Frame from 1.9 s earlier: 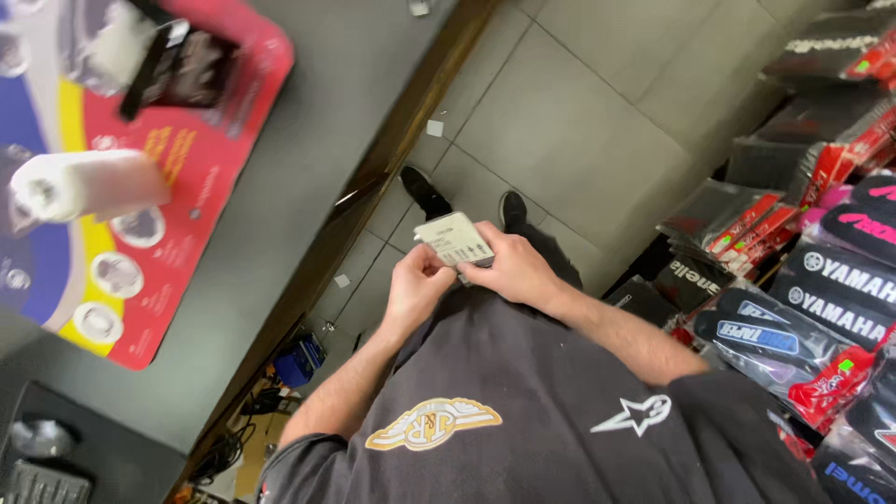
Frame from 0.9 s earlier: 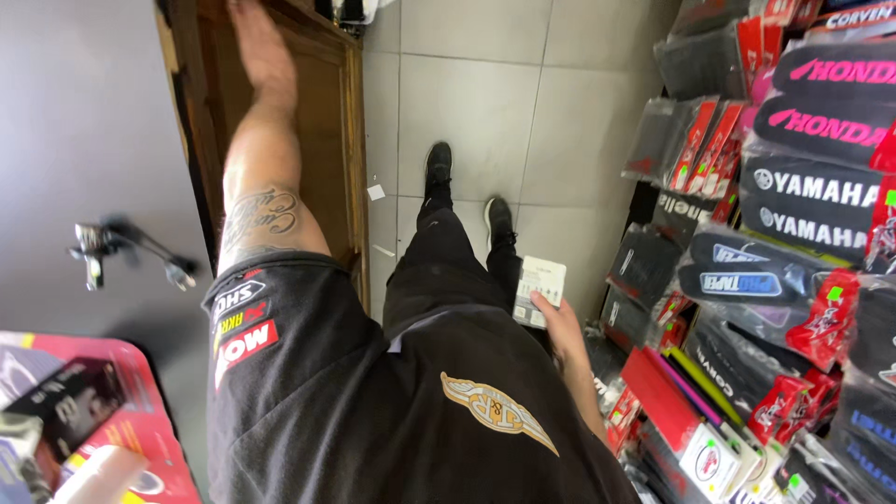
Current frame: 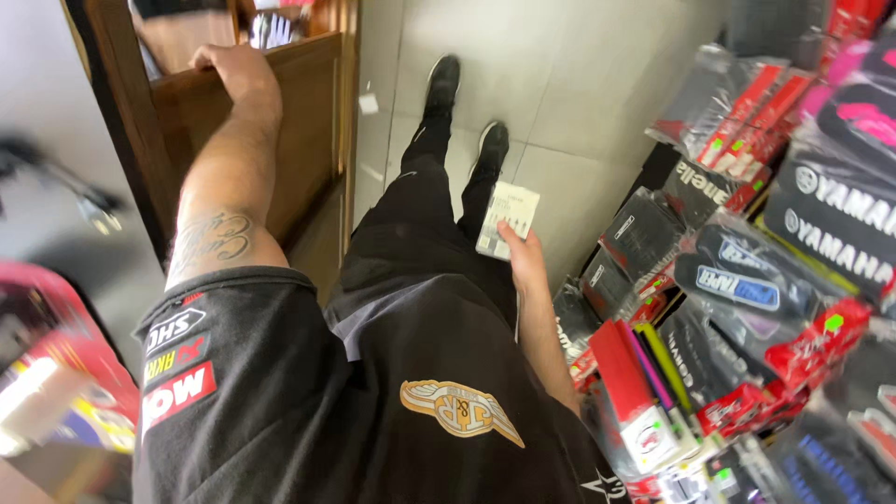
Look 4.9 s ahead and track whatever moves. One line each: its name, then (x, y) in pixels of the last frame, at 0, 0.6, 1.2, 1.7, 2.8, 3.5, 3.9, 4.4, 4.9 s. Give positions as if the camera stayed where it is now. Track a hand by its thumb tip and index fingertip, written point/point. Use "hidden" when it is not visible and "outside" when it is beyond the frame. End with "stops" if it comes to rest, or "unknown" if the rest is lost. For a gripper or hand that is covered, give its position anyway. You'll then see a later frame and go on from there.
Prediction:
LED bulb blister pack with cream card backing: (507, 221) (499, 204) (496, 104) (523, 57) (476, 192) (319, 243) (304, 284) (239, 316) (156, 349)
open grey box with LED bulb kit: hidden hidden (273, 101) (261, 103) (163, 348) outside outside outside outside
loose LED headlight bulb with cable: (14, 157) (14, 157) (14, 157) (14, 157) (14, 157) (14, 157) (14, 157) (14, 157) outside
wooden sliding cabinet door: (252, 154) (285, 276) (289, 251) (289, 251) (289, 251) hidden hidden hidden hidden
left hand: (237, 86)/(221, 76) (286, 204)/(279, 216) (282, 93)/(275, 124) (282, 100)/(262, 130) (224, 344)/(160, 393) outside outside outside (153, 383)/(145, 360)
right hand: (501, 229)/(504, 220) (496, 211)/(503, 205) (490, 115)/(501, 104) (518, 66)/(526, 54) (476, 199)/(478, 176) (321, 252)/(320, 231) (304, 294)/(305, 273) (242, 328)/(246, 309) (170, 350)/(174, 337)

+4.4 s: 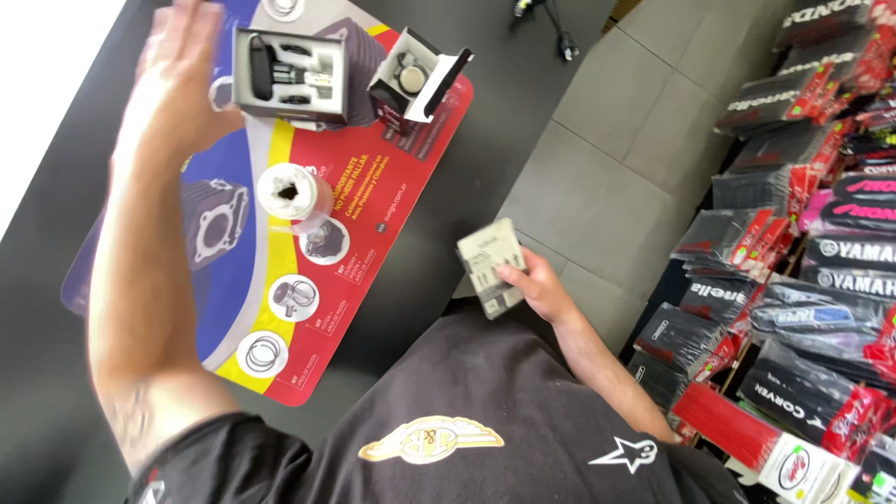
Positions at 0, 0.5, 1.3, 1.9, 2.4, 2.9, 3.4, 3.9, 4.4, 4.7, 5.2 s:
LED bulb blister pack with cream card backing: (493, 266) (432, 260) (452, 208) (533, 190) (513, 201) (488, 204) (459, 197) (457, 194) (459, 191) (460, 193) (462, 184)
loose LED headlight bulb with cable: (526, 6) outside outside outside outside outside stops
left hand: (235, 127)/(213, 10) (417, 294)/(407, 271) (454, 212)/(443, 207) (535, 189)/(520, 193) (514, 204)/(502, 207) (489, 205)/(479, 205) (459, 201)/(450, 201) (458, 204)/(455, 205) (455, 209)/(464, 227) (454, 208)/(456, 203) (456, 202)/(469, 210)
right hand: (502, 275)/(495, 265) (447, 265)/(436, 262) outside outside outside (368, 28)/(356, 62) outside outside outside (348, 32)/outside (348, 40)/outside

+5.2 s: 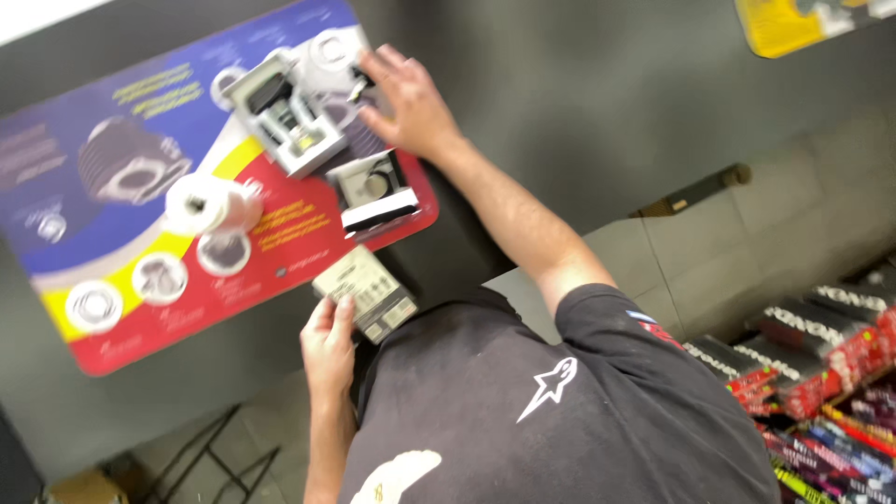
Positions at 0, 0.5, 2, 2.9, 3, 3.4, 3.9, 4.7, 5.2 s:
LED bulb blister pack with cream card backing: (365, 293) (364, 293) (372, 287) (381, 331) (380, 330) (380, 337) (387, 333) (392, 328) (379, 328)
left hand: (347, 304)/(355, 317) (346, 305)/(354, 315) (348, 300)/(355, 302) (358, 316)/(359, 298) (356, 317)/(357, 302) (364, 309)/(361, 305) (375, 303)/(371, 299) (387, 306)/(384, 292) (365, 312)/(364, 293)
right hand: (358, 116)/(358, 59) (321, 104)/(292, 106) (406, 297)/(406, 300) (398, 308)/(394, 309) (406, 296)/(401, 297) (375, 320)/(380, 316) (379, 321)/(385, 317) (417, 332)/(428, 325) (418, 334)/(432, 339)

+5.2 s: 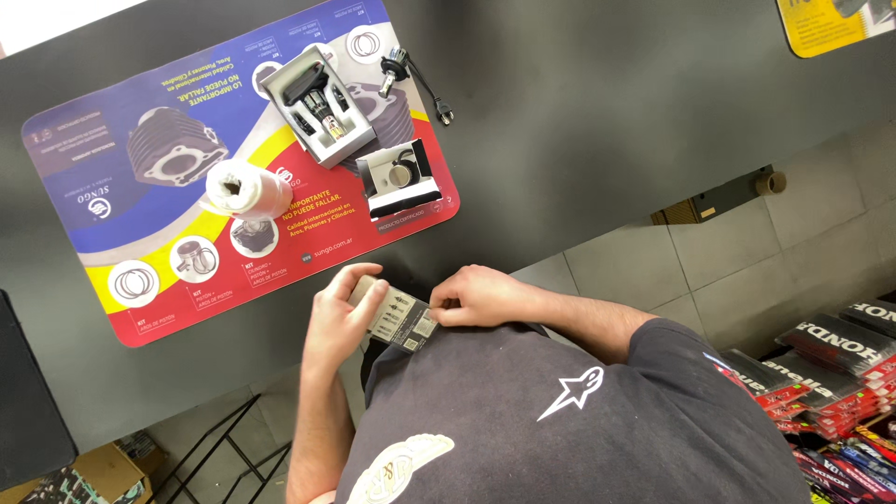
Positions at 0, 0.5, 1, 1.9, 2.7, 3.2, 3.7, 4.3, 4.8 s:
LED bulb blister pack with cream card backing: (396, 315) (380, 293) (388, 285) (298, 275) (301, 255) stops
left hand: (383, 297)/(383, 278) (344, 291)/(334, 280) (368, 302)/(363, 290) (300, 315)/(301, 328) (367, 287)/(363, 288) (627, 303)/(622, 280) (601, 277)/(591, 254) (656, 383)/(684, 336) (449, 275)/(440, 270)
right hand: (434, 320)/(447, 326) (419, 283)/(422, 285) (452, 239)/(454, 240) (436, 126)/(443, 109) (435, 132)/(439, 113) (416, 135)/(433, 109) (422, 137)/(437, 113) (421, 135)/(437, 110) (452, 136)/(457, 120)

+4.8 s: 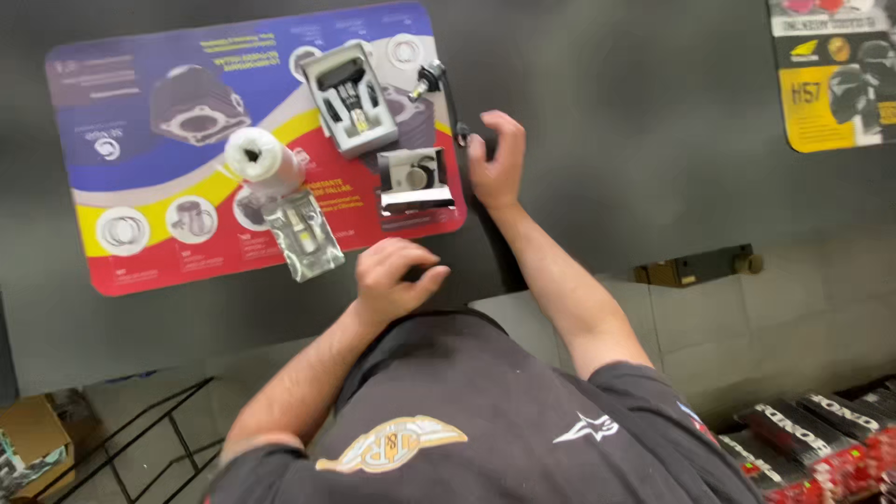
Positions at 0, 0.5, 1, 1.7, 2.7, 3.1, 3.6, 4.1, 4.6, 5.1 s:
small black Luxled box: (414, 182) (418, 182) (423, 274) (417, 284) (420, 285) (427, 298) stops
left hand: (450, 279)/(442, 273) (413, 212)/(397, 186) (417, 298)/(387, 260) (386, 290)/(390, 273) (403, 298)/(393, 271) (459, 297)/(449, 263) stops
right hand: (475, 152)/(482, 138) (418, 228)/(428, 186) (431, 287)/(450, 246) (442, 273)/(430, 263) (442, 334)/(433, 270) (419, 295)/(417, 294) stops

